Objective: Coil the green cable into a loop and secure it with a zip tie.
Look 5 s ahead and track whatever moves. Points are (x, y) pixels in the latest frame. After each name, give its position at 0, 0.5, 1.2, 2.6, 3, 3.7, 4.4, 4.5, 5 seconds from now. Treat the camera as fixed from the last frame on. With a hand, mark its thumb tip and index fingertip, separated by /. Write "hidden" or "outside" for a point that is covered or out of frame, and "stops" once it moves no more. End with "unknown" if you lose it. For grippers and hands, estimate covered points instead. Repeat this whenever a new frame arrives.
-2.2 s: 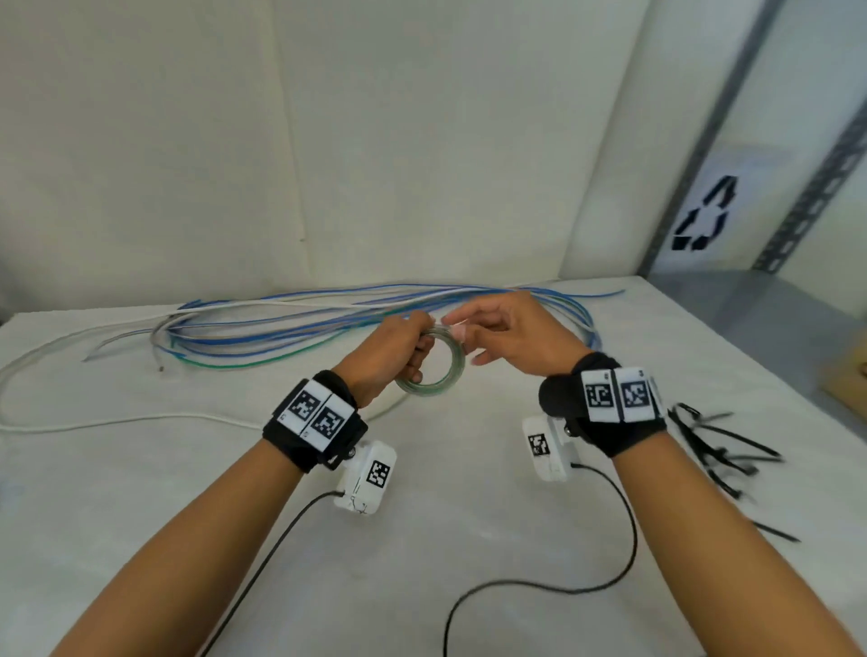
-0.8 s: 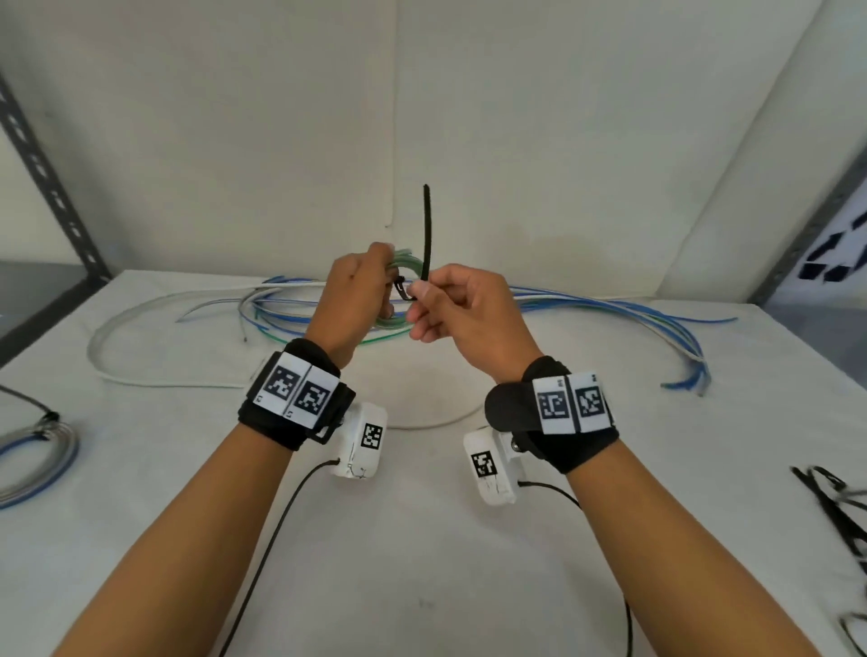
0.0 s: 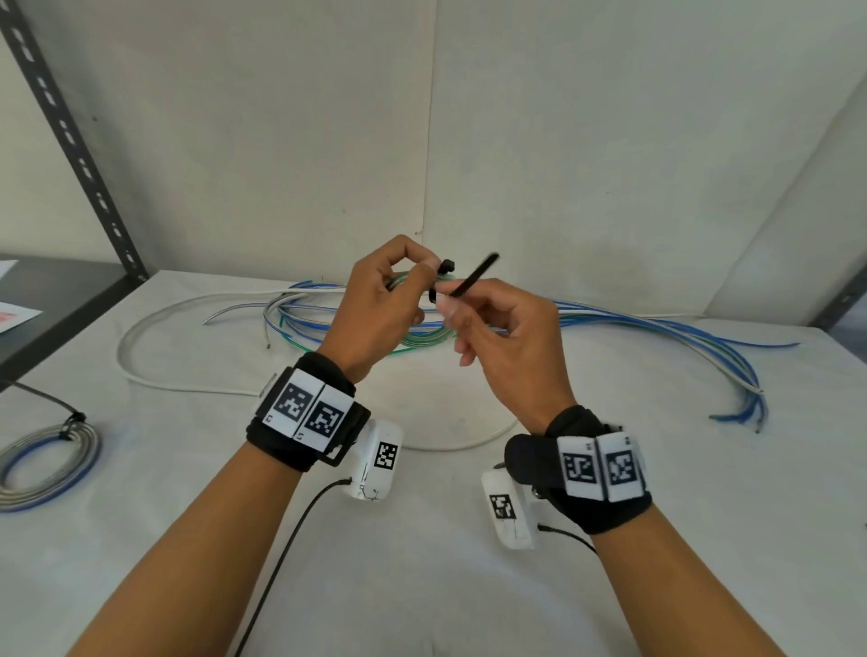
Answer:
green cable coil: (417, 282) (429, 280) (448, 288) (492, 361) (463, 347) (474, 366) (482, 355) (488, 357) (502, 375)
black zip tie: (465, 280) (454, 292) (473, 299) (513, 310) (469, 306) (500, 314) (517, 291) (532, 284) (540, 294)
left hand: (428, 265)/(432, 278) (440, 256)/(442, 273) (457, 262)/(462, 279) (497, 309)/(494, 330) (462, 294)/(463, 313) (504, 292)/(475, 327) (500, 295)/(489, 325) (510, 304)/(504, 333) (522, 314)/(506, 346)
right hand: (451, 303)/(442, 297) (463, 296)/(453, 329) (482, 293)/(477, 323) (534, 271)/(511, 291) (493, 286)/(482, 283) (522, 268)/(520, 281) (527, 264)/(501, 289) (541, 257)/(509, 296) (550, 264)/(526, 307)

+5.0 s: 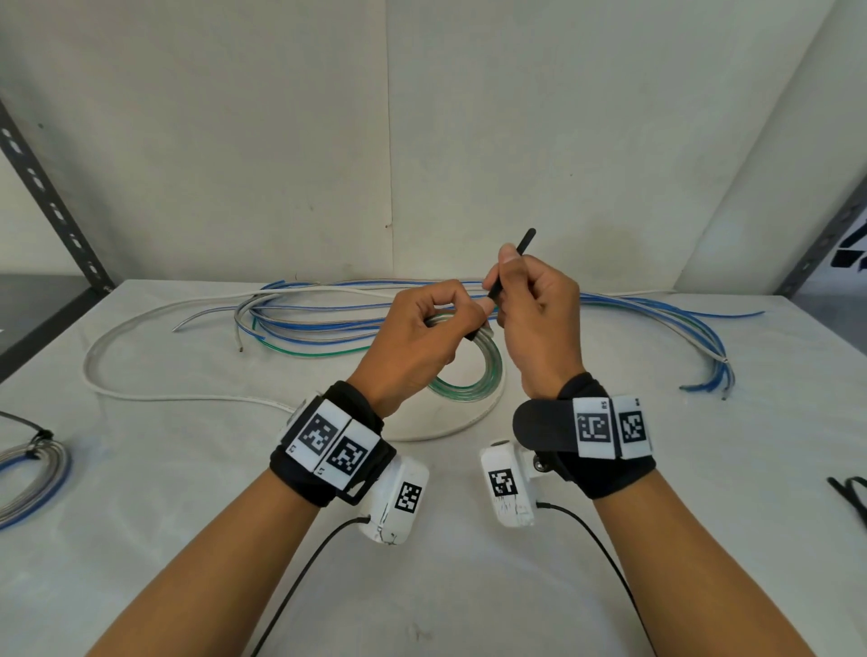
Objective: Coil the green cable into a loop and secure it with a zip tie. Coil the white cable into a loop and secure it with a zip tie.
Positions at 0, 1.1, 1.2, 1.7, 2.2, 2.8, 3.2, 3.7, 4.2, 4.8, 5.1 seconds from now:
green cable coil: (467, 360) (486, 357) (470, 347) (345, 308) (110, 375) outside outside outside stops
black zip tie: (503, 278) (517, 275) (477, 276) (346, 260) (107, 305) outside outside stops
left hand: (485, 299)/(472, 332) (506, 309)/(492, 334) (486, 294)/(472, 322) (316, 304)/(330, 302) (109, 349)/(146, 358) outside/(13, 451) outside (84, 422)/(87, 435) (260, 327)/(221, 324) (272, 357)/(246, 355) (335, 312)/(329, 355)
right hand: (510, 248)/(489, 292) (525, 247)/(495, 285) (515, 247)/(484, 284) (378, 307)/(375, 315) (136, 354)/(170, 361) (52, 448)/(76, 441) outside/(41, 485) (183, 423)/(200, 397) (335, 412)/(348, 397) (314, 437)/(338, 414) (349, 383)/(344, 389)

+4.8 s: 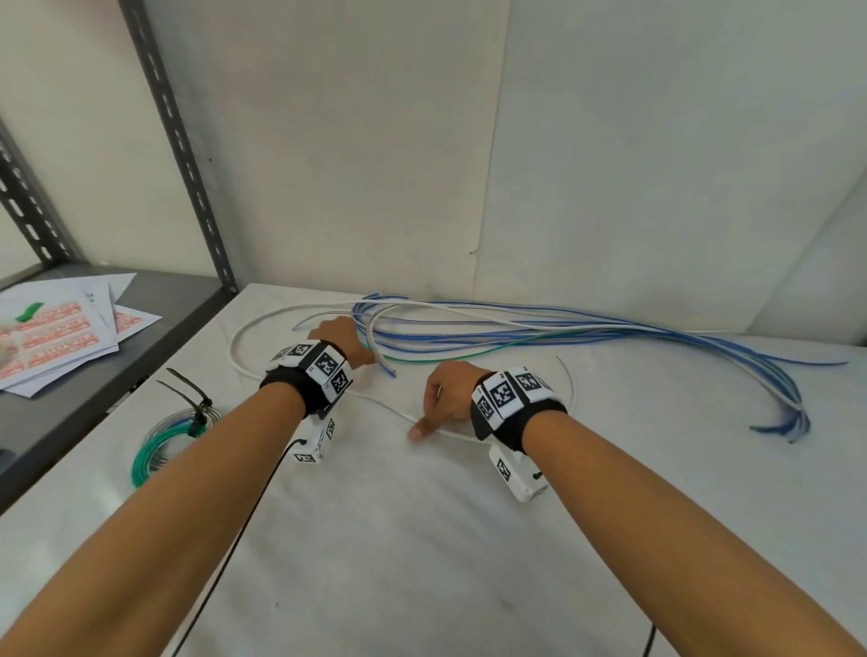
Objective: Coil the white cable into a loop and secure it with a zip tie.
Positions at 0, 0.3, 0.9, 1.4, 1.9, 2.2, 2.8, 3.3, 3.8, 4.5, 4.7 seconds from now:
white cable: (234, 345) (234, 345) (234, 345) (436, 306) (472, 265) (515, 190) (634, 47) (693, 174) (588, 314) (559, 321) (543, 324)
left hand: (373, 360)/(351, 356) (439, 327)/(427, 363) (380, 326)/(362, 314) (371, 327)/(366, 321) (414, 293)/(386, 259) (480, 218)/(464, 227) (484, 114)/(474, 125) (543, 264)/(517, 329) (514, 283)/(523, 287) (432, 239)/(447, 254) (427, 230)/(425, 257)
right hand: (412, 431)/(431, 414) (445, 389)/(442, 392) (485, 390)/(492, 395) (498, 326)/(502, 305) (529, 273)/(525, 276) (556, 202)/(552, 204) (695, 240)/(682, 245) (733, 225)/(709, 233) (653, 297)/(657, 305) (663, 335)/(675, 360) (648, 347)/(671, 380)

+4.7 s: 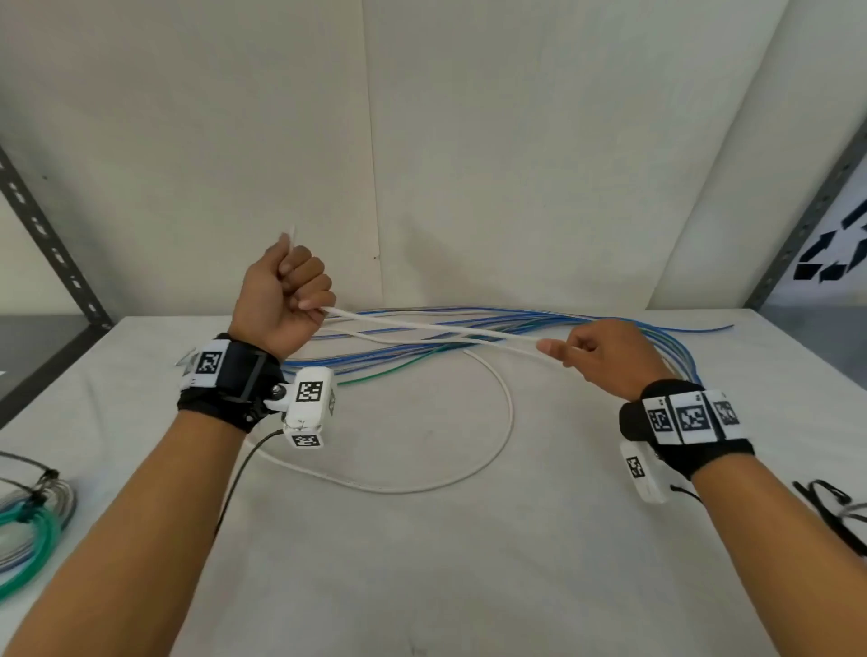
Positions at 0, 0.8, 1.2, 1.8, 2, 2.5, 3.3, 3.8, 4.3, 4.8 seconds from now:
white cable: (433, 329) (414, 328) (390, 317) (414, 352) (415, 351) (420, 276) (412, 229) (385, 289) (429, 306) (429, 320)
left hand: (298, 240)/(294, 270) (398, 280)/(420, 291) (356, 262)/(367, 277) (353, 271)/(348, 313) (344, 257)/(354, 301) (337, 296)/(346, 291) (307, 247)/(322, 267) (311, 241)/(336, 257) (413, 292)/(406, 334) (411, 288)/(399, 319)
right hand: (544, 339)/(573, 368) (429, 344)/(423, 365) (406, 355)/(421, 390) (486, 269)/(492, 309) (469, 313)/(481, 328) (500, 263)/(496, 280) (499, 323)/(502, 332) (460, 349)/(476, 368) (511, 253)/(496, 292) (506, 271)/(484, 304)

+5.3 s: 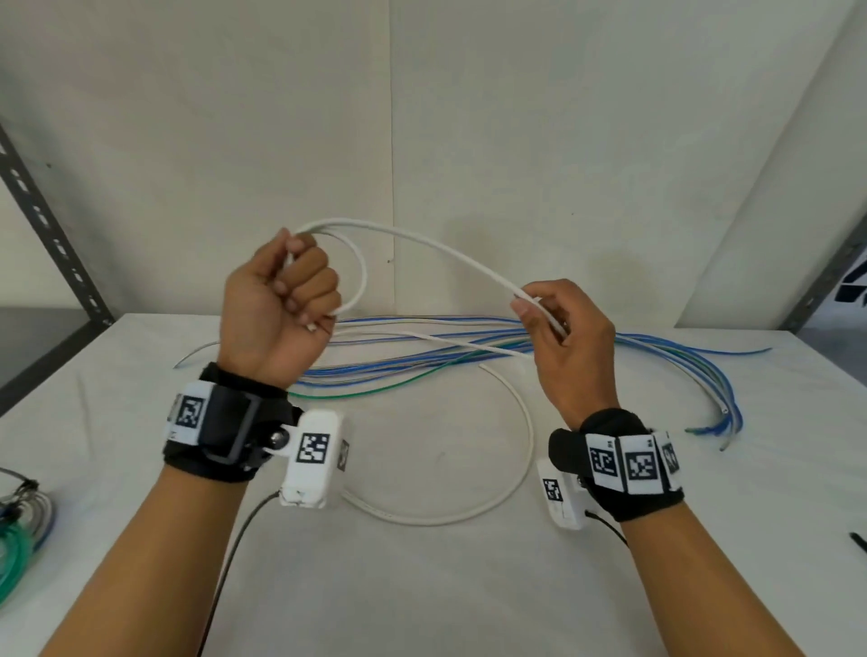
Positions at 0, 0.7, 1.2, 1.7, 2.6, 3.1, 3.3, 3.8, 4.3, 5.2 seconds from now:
white cable: (345, 261) (443, 314) (412, 316) (460, 353) (463, 341) (293, 248) (276, 231) (407, 305) (453, 332) (321, 254)
left hand: (310, 238)/(308, 254) (440, 289)/(433, 329) (403, 277)/(406, 313) (447, 298)/(433, 345) (445, 281)/(436, 340) (227, 211)/(242, 243) (222, 199)/(236, 225) (400, 271)/(412, 310) (432, 280)/(426, 329) (286, 219)/(287, 264)
right hand: (521, 299)/(523, 301) (441, 339)/(460, 378) (450, 343)/(478, 390) (474, 300)/(477, 345) (486, 295)/(476, 334) (478, 317)/(488, 316) (502, 301)/(502, 313) (470, 308)/(474, 345) (499, 287)/(484, 316) (499, 304)/(494, 310)

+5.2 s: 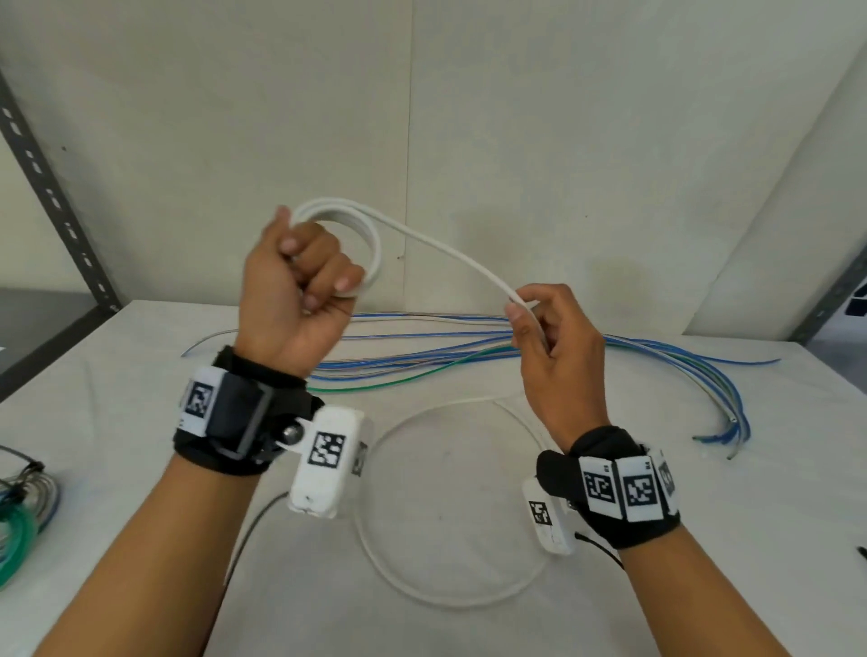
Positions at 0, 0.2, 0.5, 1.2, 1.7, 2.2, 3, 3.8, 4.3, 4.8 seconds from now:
white cable: (339, 245) (328, 242) (396, 266) (476, 343) (425, 291) (337, 243) (473, 345) (445, 330) (377, 261) (445, 296)
left hand: (305, 209)/(306, 253) (272, 202)/(290, 238) (392, 239)/(435, 288) (479, 282)/(455, 349) (392, 236)/(381, 290) (286, 200)/(308, 242) (473, 295)/(460, 352) (430, 266)/(417, 316) (339, 211)/(363, 247) (462, 287)/(448, 316)
right hand: (515, 303)/(509, 309) (501, 309)/(494, 321) (465, 327)/(464, 354) (511, 298)/(497, 328) (508, 299)/(492, 312) (474, 323)/(474, 347) (481, 306)/(495, 295) (487, 302)/(478, 322) (472, 330)/(473, 352) (446, 375)/(447, 382)

